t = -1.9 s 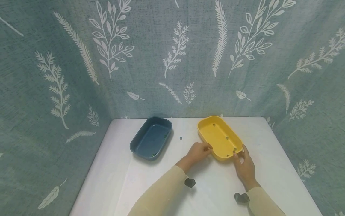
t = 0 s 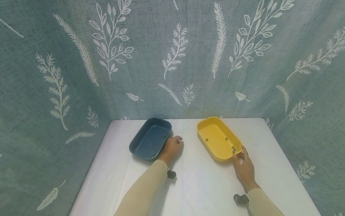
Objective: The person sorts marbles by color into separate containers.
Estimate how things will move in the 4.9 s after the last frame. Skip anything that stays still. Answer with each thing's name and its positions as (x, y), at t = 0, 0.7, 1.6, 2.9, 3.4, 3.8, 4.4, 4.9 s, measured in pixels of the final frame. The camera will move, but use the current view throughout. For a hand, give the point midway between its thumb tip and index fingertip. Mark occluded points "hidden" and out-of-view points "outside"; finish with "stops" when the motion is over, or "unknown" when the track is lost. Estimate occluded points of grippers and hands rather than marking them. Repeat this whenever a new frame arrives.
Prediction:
gray-green glass marble: (180, 139) (179, 139) (179, 140) (187, 145) (193, 145) (199, 145) (204, 145) (208, 147)
left hand: (178, 141) (177, 139) (177, 141) (187, 145) (193, 145) (199, 145) (204, 144) (208, 146)

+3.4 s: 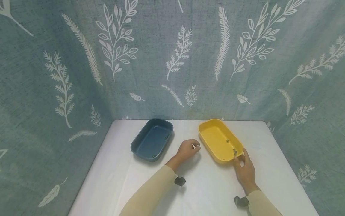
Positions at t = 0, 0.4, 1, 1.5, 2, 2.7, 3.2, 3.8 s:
gray-green glass marble: (196, 145) (202, 146) (207, 146) (212, 147) (214, 149) (214, 152) (215, 136) (215, 136)
left hand: (195, 146) (201, 146) (206, 146) (210, 147) (211, 150) (212, 153) (211, 152) (195, 149)

